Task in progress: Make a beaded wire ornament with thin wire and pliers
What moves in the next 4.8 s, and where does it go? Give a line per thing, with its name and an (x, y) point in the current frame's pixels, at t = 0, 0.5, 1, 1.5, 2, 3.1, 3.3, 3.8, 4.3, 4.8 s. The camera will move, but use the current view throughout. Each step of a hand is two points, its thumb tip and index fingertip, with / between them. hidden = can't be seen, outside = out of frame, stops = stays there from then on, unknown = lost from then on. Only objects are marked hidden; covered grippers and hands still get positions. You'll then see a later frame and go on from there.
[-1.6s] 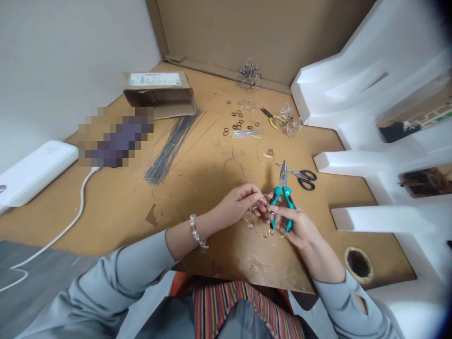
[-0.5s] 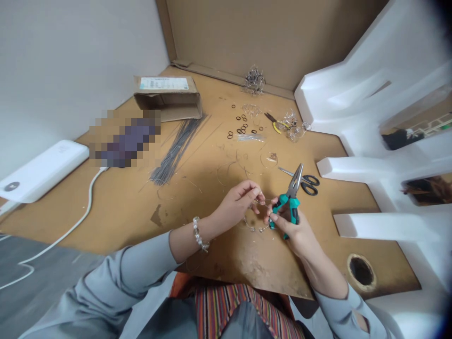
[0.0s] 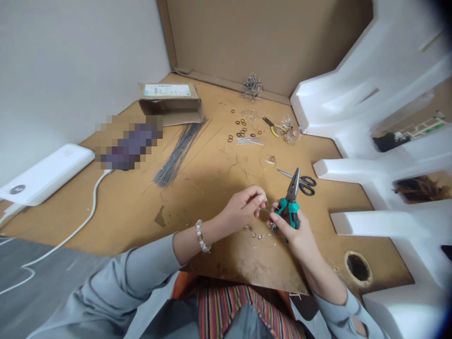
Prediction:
teal-handled needle-nose pliers: (289, 202) (288, 205) (309, 229) (307, 232) (306, 233) (280, 207) (279, 206) stops
beaded wire ornament: (260, 223) (260, 225) (257, 229) (257, 234) (258, 234) (255, 219) (257, 216) (260, 216) (262, 213) (264, 207)
left hand: (264, 196)/(263, 204) (264, 200)/(264, 207) (267, 200)/(264, 207) (266, 203)/(263, 210) (266, 202)/(265, 208) (261, 191)/(259, 197) (261, 191)/(258, 197) (264, 193)/(260, 199) (260, 196)/(257, 202) (258, 190)/(252, 192)
right hand: (271, 214)/(274, 207) (275, 216)/(277, 210) (315, 244)/(316, 244) (315, 246)/(316, 248) (321, 248)/(307, 235) (280, 217)/(287, 204) (278, 215)/(285, 200) (271, 204)/(268, 200) (267, 199)/(262, 199) (274, 197)/(266, 194)

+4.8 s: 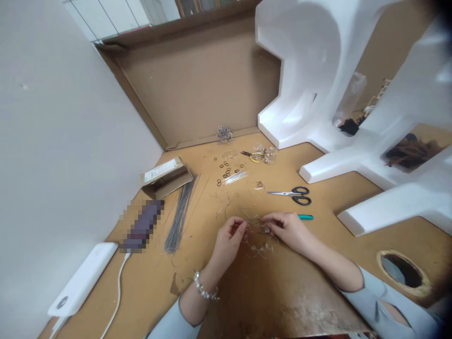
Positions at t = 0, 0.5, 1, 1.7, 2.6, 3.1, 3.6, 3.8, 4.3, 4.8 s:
beaded wire ornament: (258, 238) (259, 241) (257, 246) (252, 249) (253, 246) stops
thin curved wire piece: hidden hidden hidden (258, 188) (252, 182) (261, 192) (259, 197) (256, 196) (252, 191) (253, 201)
left hand: (248, 223)/(246, 226) (250, 227)/(250, 234) (250, 229)/(250, 238) (244, 229)/(241, 236) (235, 218)/(240, 219) (252, 200)/(259, 197) (250, 205)/(254, 211) (250, 204)/(255, 208) (250, 195)/(253, 200) (251, 203)/(251, 202)
right hand: (267, 223)/(260, 222) (264, 220)/(264, 231) (263, 233)/(258, 230) (262, 184)/(261, 187) (252, 182)/(251, 182) (268, 194)/(262, 199) (267, 190)/(263, 195) (263, 197)/(260, 203) (255, 193)/(257, 198) (256, 203)/(259, 202)

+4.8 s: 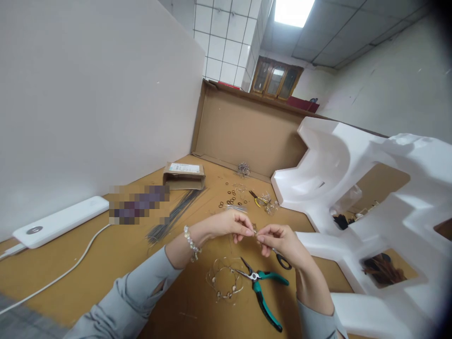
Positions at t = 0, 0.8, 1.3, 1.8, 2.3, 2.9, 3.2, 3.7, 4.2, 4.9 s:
teal-handled needle-nose pliers: (258, 280) (258, 280) (258, 280) (260, 280) (291, 262) (285, 251) (285, 251) (285, 251) (287, 243) (289, 230)
thin curved wire piece: (255, 234) (255, 230) (246, 226) (249, 232) (250, 227) (250, 232) (250, 233) (250, 234) (255, 239) (255, 249)
left hand: (254, 235)/(252, 234) (258, 226)/(253, 229) (248, 218)/(244, 220) (252, 224)/(245, 226) (252, 225)/(241, 231) (253, 229)/(240, 235) (253, 230)/(239, 234) (254, 230)/(241, 234) (257, 232)/(250, 240) (257, 246)/(249, 252)
right hand: (257, 237)/(257, 238) (262, 225)/(262, 222) (269, 293)/(265, 264) (269, 300)/(266, 278) (298, 270)/(294, 248) (304, 254)/(289, 237) stops

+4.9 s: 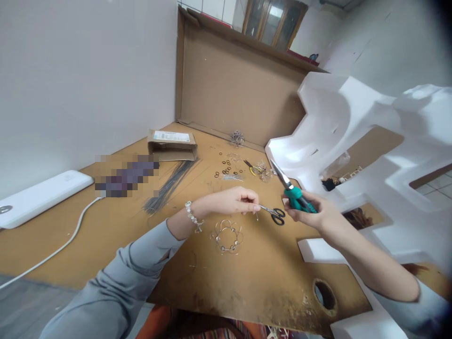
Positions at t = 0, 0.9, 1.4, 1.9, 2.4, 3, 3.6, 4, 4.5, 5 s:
teal-handled needle-nose pliers: (292, 193) (292, 202) (305, 214) (304, 213) (301, 214) (306, 210) (263, 227) stops
thin curved wire piece: (258, 211) (262, 207) (263, 208) (262, 208) (262, 207) (263, 200) (263, 207) (255, 214) (240, 218) (238, 227)
left hand: (261, 209)/(253, 214) (268, 205)/(266, 207) (263, 204)/(258, 203) (263, 205)/(258, 205) (266, 204)/(261, 206) (265, 199)/(262, 202) (267, 206)/(262, 209) (257, 213)/(249, 220) (241, 220)/(237, 219) (236, 226)/(236, 228)
right hand: (288, 211)/(285, 200) (288, 216)/(287, 201) (314, 213)/(312, 202) (314, 211)/(308, 200) (313, 219)/(304, 208) (301, 222)/(299, 220) (261, 232)/(267, 223) (264, 209)/(257, 202) (242, 222)/(237, 224) (241, 226)/(238, 227)

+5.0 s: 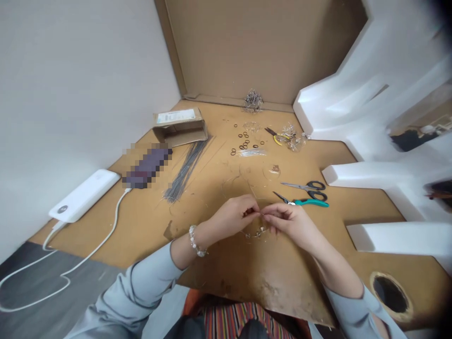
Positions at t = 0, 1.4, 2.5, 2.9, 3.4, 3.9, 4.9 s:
beaded wire ornament: (254, 229) (254, 229) (254, 229) (254, 229) (257, 234) (262, 225) (255, 215)
thin curved wire piece: (261, 215) (262, 200) (262, 211) (262, 211) (262, 215) hidden hidden
left hand: (259, 214)/(259, 215) (252, 203)/(250, 209) (258, 208)/(253, 215) (258, 209)/(252, 215) (259, 211)/(255, 217) (263, 213)/(268, 207) (254, 199)/(252, 202)
right hand: (264, 215)/(261, 214) (280, 201)/(278, 202) (271, 212)/(268, 215) (272, 216)/(266, 216) (268, 215)/(266, 220) (268, 213)/(266, 218) (266, 219)/(264, 209)

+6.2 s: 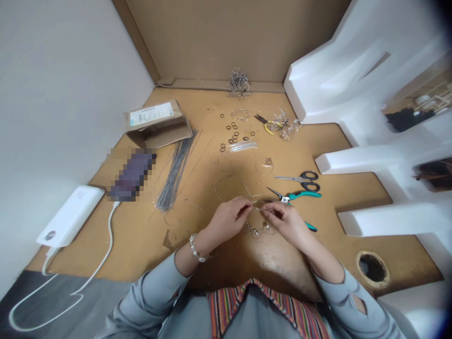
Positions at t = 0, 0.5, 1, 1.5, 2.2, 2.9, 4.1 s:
teal-handled needle-nose pliers: (290, 201) (290, 201) (290, 201) (290, 201) (290, 202) (299, 207) (292, 220)
beaded wire ornament: (258, 221) (256, 221) (255, 221) (254, 225) (249, 224) (247, 222) (248, 217)
right hand: (264, 211)/(261, 213) (263, 215)/(260, 215) (262, 217)/(259, 216) (273, 219)/(270, 213) (304, 228)/(299, 204) (313, 220)/(303, 207) (315, 232)/(300, 214)

